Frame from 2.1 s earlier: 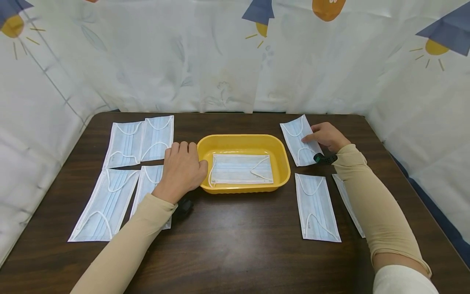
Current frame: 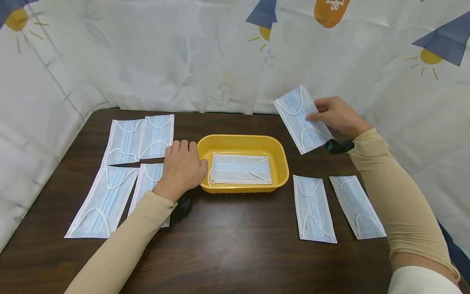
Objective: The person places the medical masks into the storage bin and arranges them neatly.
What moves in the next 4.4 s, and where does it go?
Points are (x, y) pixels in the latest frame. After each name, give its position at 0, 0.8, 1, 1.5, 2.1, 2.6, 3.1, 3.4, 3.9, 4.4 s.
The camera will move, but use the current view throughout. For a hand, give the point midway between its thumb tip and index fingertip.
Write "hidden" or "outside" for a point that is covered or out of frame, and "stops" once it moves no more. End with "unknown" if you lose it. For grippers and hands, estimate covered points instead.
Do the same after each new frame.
light blue medical mask: (303, 120) (284, 123) (278, 125) (267, 131) (257, 142) (251, 148) (246, 155) (244, 161) (240, 168) (240, 170)
right hand: (301, 113) (280, 117) (275, 119) (263, 127) (253, 138) (247, 144) (239, 150) (237, 156) (233, 164) (228, 164)

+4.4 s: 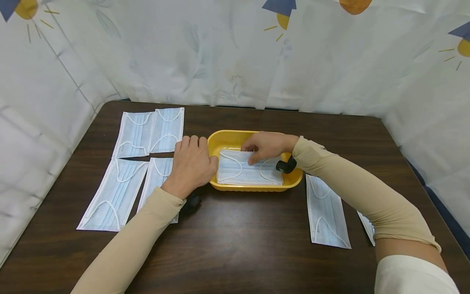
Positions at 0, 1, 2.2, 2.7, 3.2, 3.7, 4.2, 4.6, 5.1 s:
right hand: (239, 161) (250, 144) (280, 142) (290, 143) (303, 144) (317, 147) (339, 150) (351, 157) (360, 169)

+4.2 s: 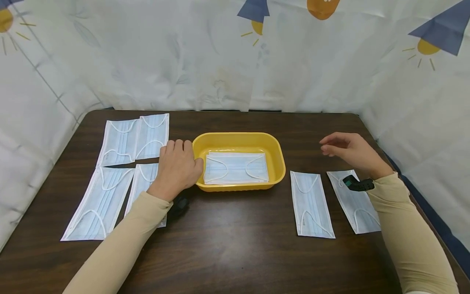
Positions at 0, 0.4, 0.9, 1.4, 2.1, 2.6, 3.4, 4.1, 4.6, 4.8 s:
light blue medical mask: (355, 202) (355, 202) (355, 202) (355, 202) (356, 195) (356, 195) (354, 187) stops
right hand: (318, 146) (331, 152) (340, 163) (344, 168) (342, 168) (346, 172) (342, 163) (341, 170) stops

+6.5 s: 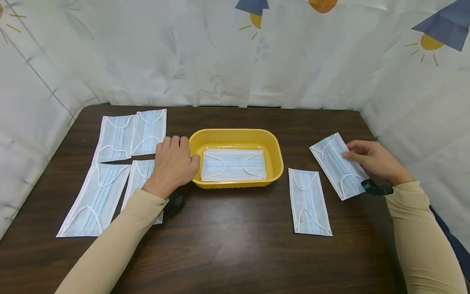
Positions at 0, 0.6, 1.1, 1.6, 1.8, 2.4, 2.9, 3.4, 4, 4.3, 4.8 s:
light blue medical mask: (340, 166) (339, 155) (329, 146) (318, 140) (312, 139) (291, 135) (274, 134) (259, 133) (242, 148) (238, 157) (235, 163)
right hand: (339, 154) (336, 143) (328, 134) (316, 128) (310, 127) (287, 125) (267, 123) (251, 122) (230, 139) (226, 149) (219, 156)

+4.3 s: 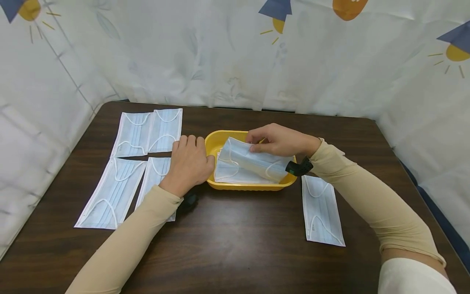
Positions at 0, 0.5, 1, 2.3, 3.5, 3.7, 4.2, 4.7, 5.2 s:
right hand: (242, 151) (234, 157) (231, 154) (225, 143) (245, 141) (247, 142) (255, 142) (268, 139) (282, 138)

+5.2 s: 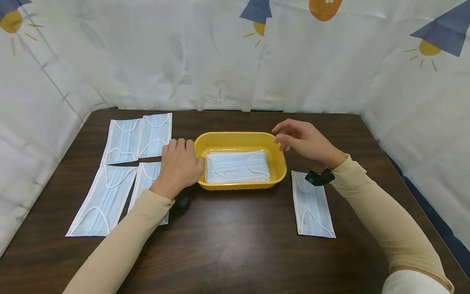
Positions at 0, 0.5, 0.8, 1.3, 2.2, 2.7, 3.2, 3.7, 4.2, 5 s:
right hand: (269, 136) (284, 135) (291, 137) (302, 140) (296, 169) (294, 171) (294, 174) (296, 173) (301, 175) (300, 175)

